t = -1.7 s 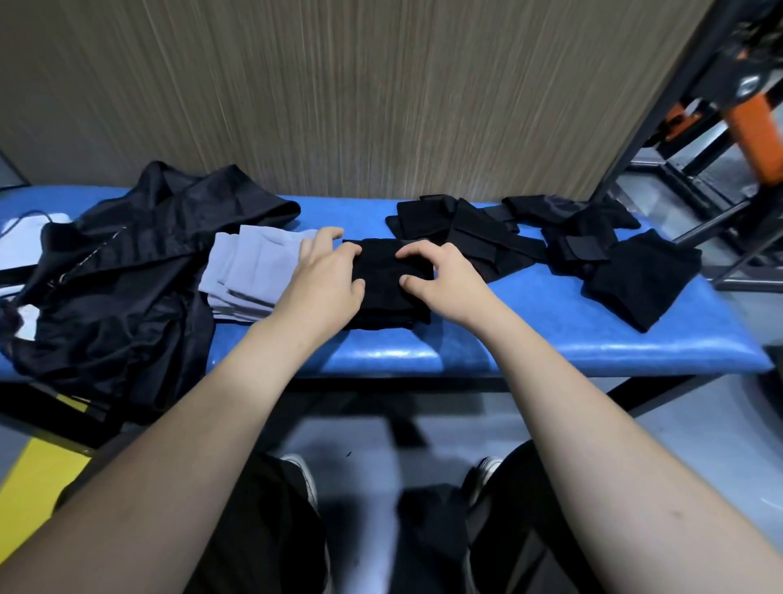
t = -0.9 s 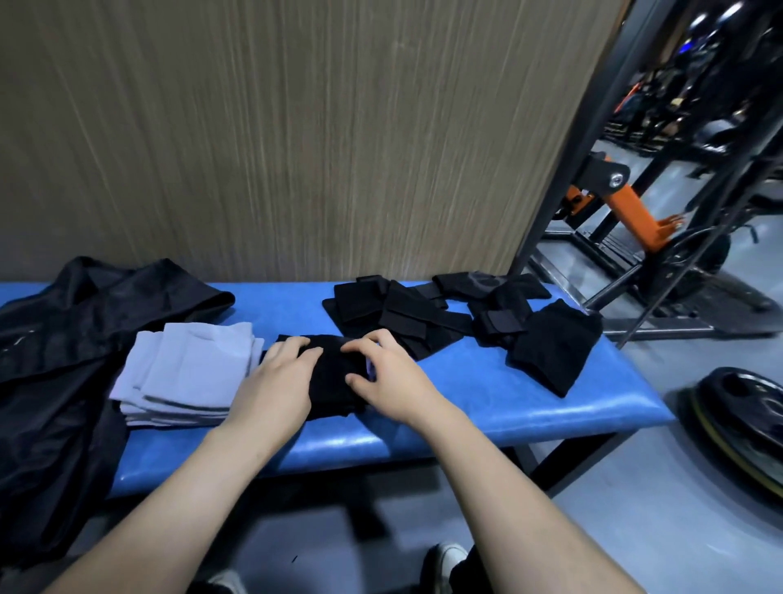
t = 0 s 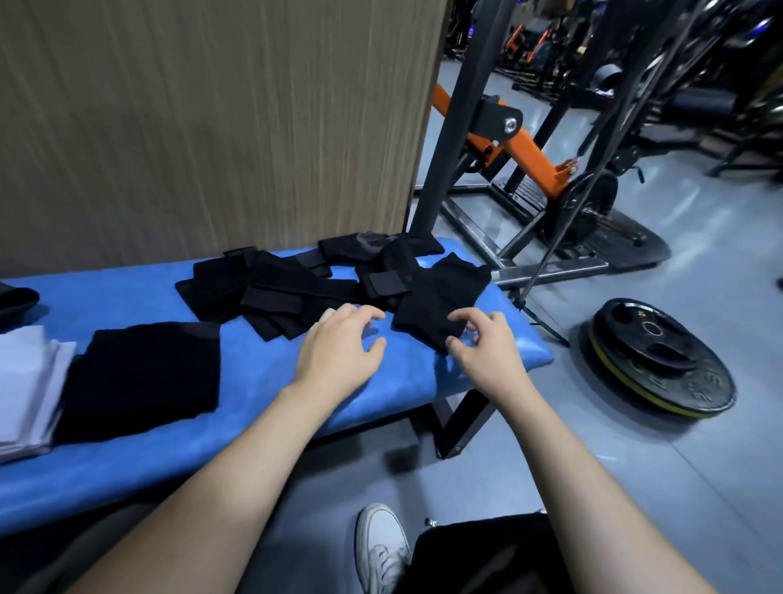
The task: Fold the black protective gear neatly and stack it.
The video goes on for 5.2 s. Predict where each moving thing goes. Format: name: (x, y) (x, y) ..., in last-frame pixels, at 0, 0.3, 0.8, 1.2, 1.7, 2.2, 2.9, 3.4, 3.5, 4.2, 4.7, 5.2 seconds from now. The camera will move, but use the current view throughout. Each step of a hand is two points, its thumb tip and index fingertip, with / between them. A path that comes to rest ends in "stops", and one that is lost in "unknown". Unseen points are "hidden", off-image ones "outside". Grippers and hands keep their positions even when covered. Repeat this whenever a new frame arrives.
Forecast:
black knee sleeve with grey ring: (442, 298) (442, 298) (435, 334) (394, 359) (378, 363) (379, 357) (319, 369) (318, 368) (322, 358) (287, 349) (249, 320) (143, 340)
left hand: (379, 335)/(384, 311) (398, 342)/(404, 310) (385, 332)/(371, 322) (321, 345)/(330, 330) (302, 345)/(315, 338) (304, 373)/(316, 333) (288, 384)/(311, 326) (298, 353)/(288, 311) (286, 358)/(285, 306) (235, 331)/(253, 274) (178, 323)/(174, 279) (53, 366)/(74, 322)
right hand: (451, 339)/(448, 319) (449, 344)/(452, 317) (441, 365)/(426, 371) (453, 351)/(464, 326) (459, 358)/(439, 339) (451, 361)/(442, 343) (312, 364)/(296, 325) (332, 344)/(320, 323) (349, 331)/(346, 311) (308, 379)/(311, 375) (286, 324)/(287, 285) (160, 353)/(144, 329)

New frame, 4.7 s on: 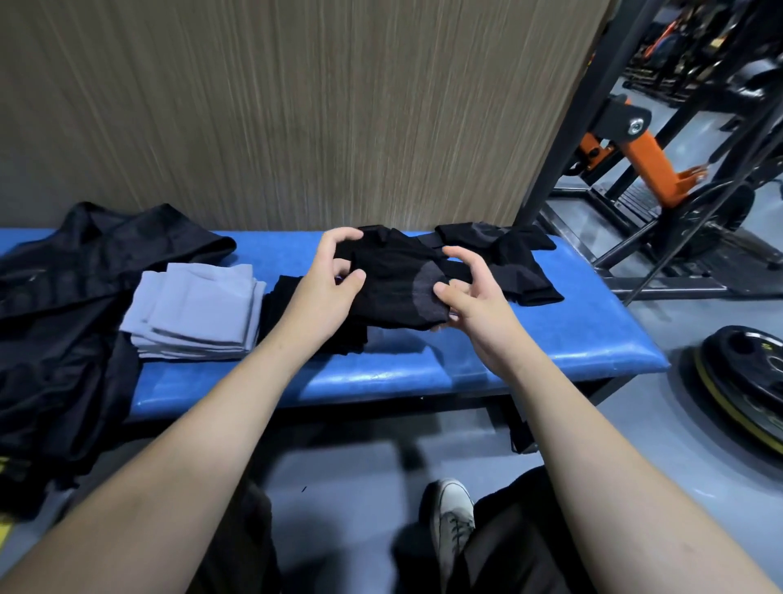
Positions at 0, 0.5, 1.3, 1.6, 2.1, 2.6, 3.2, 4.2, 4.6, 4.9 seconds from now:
black knee sleeve with grey ring: (394, 284) (306, 289) (325, 308) (321, 312) (318, 311) (305, 312) stops
black knee sleeve with grey ring: (519, 268) (519, 268) (519, 268) (519, 268) (519, 268) (519, 268) (519, 268) (545, 274) (545, 312) (524, 324)
left hand: (361, 274)/(365, 239) (274, 293)/(291, 263) (291, 293)/(312, 269) (295, 302)/(306, 277) (280, 300)/(298, 279) (393, 283)/(405, 274) (514, 308)/(521, 297) (531, 301)/(524, 270) (542, 270)/(516, 240) (513, 285)/(507, 283)
right hand: (437, 289)/(440, 257) (341, 297)/(332, 276) (352, 303)/(348, 283) (346, 324)/(346, 299) (343, 311)/(341, 287) (466, 299)/(467, 294) (545, 302)/(559, 293) (571, 278)/(564, 255) (570, 285)/(556, 260) (546, 296)/(536, 272)

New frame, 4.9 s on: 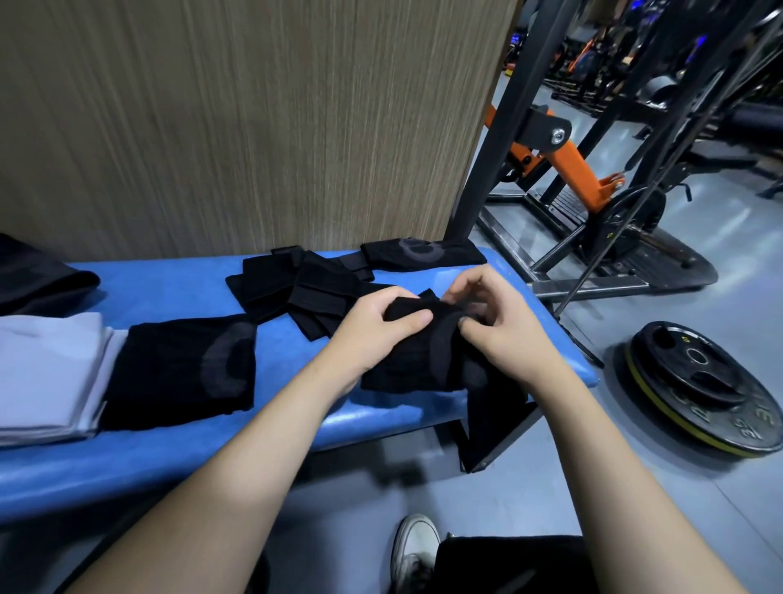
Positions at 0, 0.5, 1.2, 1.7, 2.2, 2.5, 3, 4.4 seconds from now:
black knee sleeve with grey ring: (447, 354) (388, 362) (377, 381) (384, 376) (397, 378) (387, 380) (358, 390) (336, 339)
left hand: (427, 316)/(421, 313) (317, 328)/(313, 317) (319, 383)/(326, 333) (330, 367)/(329, 341) (326, 378)/(331, 347) (335, 381)/(330, 334) (324, 365)/(332, 335) (293, 324)/(306, 296)
right hand: (463, 328)/(450, 301) (424, 335)/(420, 323) (455, 375)/(449, 343) (465, 343)/(450, 341) (468, 364)/(454, 351) (424, 350)/(406, 327) (342, 376)/(327, 338) (378, 328)/(382, 307)

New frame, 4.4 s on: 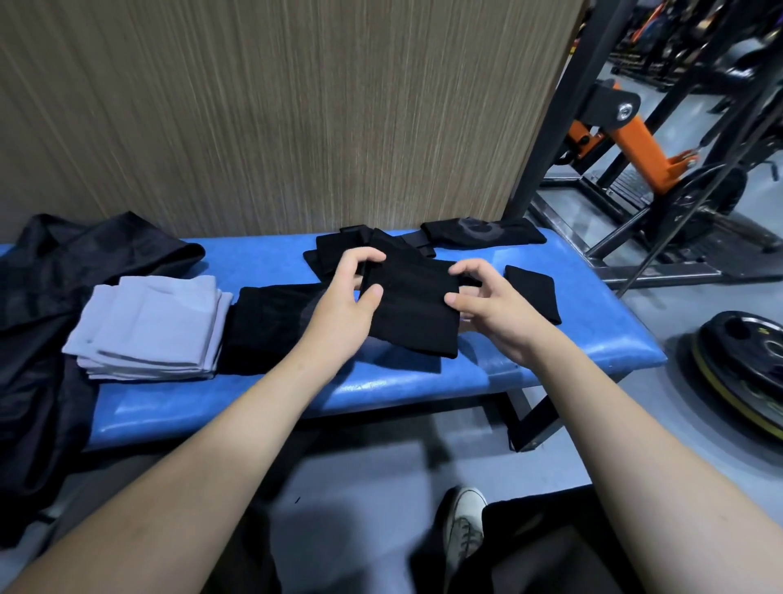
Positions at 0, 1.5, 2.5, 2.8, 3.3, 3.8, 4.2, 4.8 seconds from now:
black knee sleeve with grey ring: (412, 304) (299, 308) (272, 312) stops
black knee sleeve with grey ring: (481, 231) (481, 231) (481, 231) (481, 231) (481, 231) (484, 233) (504, 205) (462, 337)
left hand: (376, 288)/(389, 263) (280, 313)/(281, 281) (316, 294)/(325, 281) (401, 280)/(407, 272) (467, 231)/(462, 207) (441, 234)/(453, 217) (442, 194)/(466, 184) (388, 355)/(407, 326)
right hand: (449, 296)/(453, 277) (325, 313)/(321, 283) (370, 321)/(367, 297) (447, 310)/(446, 304) (532, 247)/(532, 230) (527, 238)/(517, 224) (562, 223)/(545, 218) (549, 358)/(521, 344)

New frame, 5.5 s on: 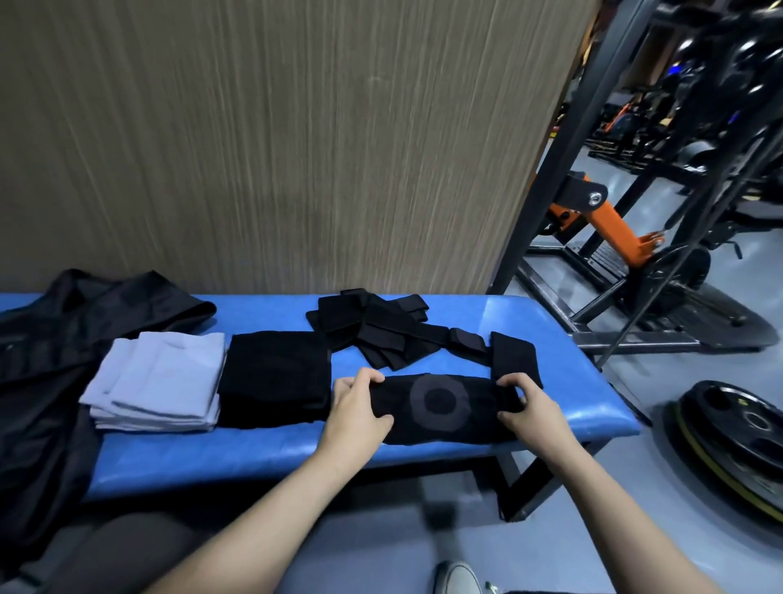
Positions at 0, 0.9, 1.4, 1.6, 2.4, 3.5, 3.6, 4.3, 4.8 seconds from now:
black knee sleeve with grey ring: (440, 405) (447, 414) (448, 408) (450, 410) (420, 408) (398, 409) (417, 405) (418, 394) (346, 349)
left hand: (387, 414)/(384, 380) (390, 411)/(398, 387) (386, 404)/(392, 380) (384, 397)/(395, 381) (385, 402)/(397, 382) (390, 403)/(395, 383) (388, 404)/(393, 372) (398, 379)/(414, 374) (306, 348)/(319, 329)
right hand: (508, 417)/(501, 391) (508, 422)/(513, 378) (522, 417)/(506, 406) (522, 413)/(509, 397) (448, 394)/(434, 370) (418, 404)/(410, 384) (444, 394)/(433, 384) (437, 399)/(432, 374) (377, 363)/(375, 330)

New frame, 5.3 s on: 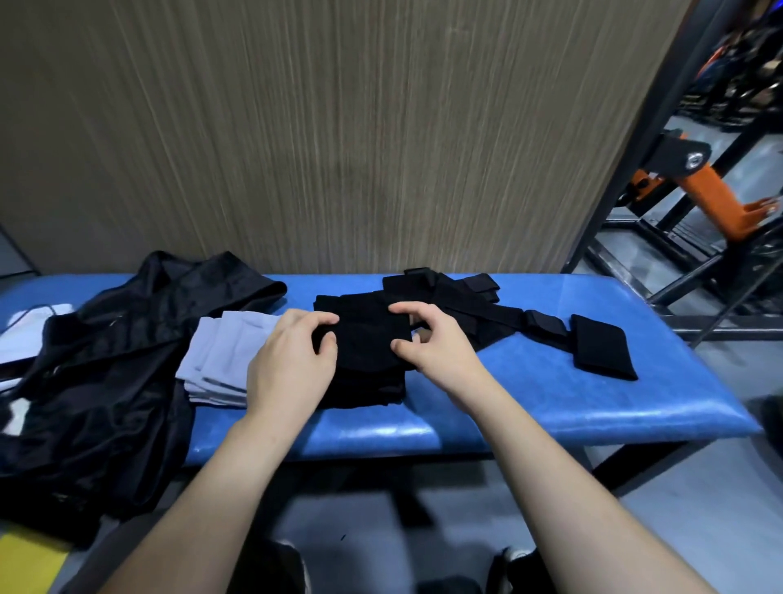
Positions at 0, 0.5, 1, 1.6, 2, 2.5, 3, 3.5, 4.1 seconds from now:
black knee sleeve with grey ring: (363, 333) (357, 348) stops
black wrist wrap with strap: (598, 347) (598, 347) (598, 347) (598, 347) (601, 341) (595, 348) (565, 369) (504, 389) (486, 386)
left hand: (325, 331)/(332, 316) (322, 349)/(322, 333) (321, 336)/(321, 322) (514, 349)/(522, 342) (580, 365)/(574, 345) (587, 348)/(570, 338) (542, 355)/(546, 331) (484, 349)/(511, 348) (471, 361)/(486, 337)
right hand: (395, 345)/(390, 311) (375, 363)/(380, 331) (395, 350)/(392, 326) (569, 362)/(578, 354) (585, 360)/(622, 347) (588, 380)/(593, 359) (584, 378)/(580, 352) (551, 395)/(522, 357) (587, 382)/(571, 366)

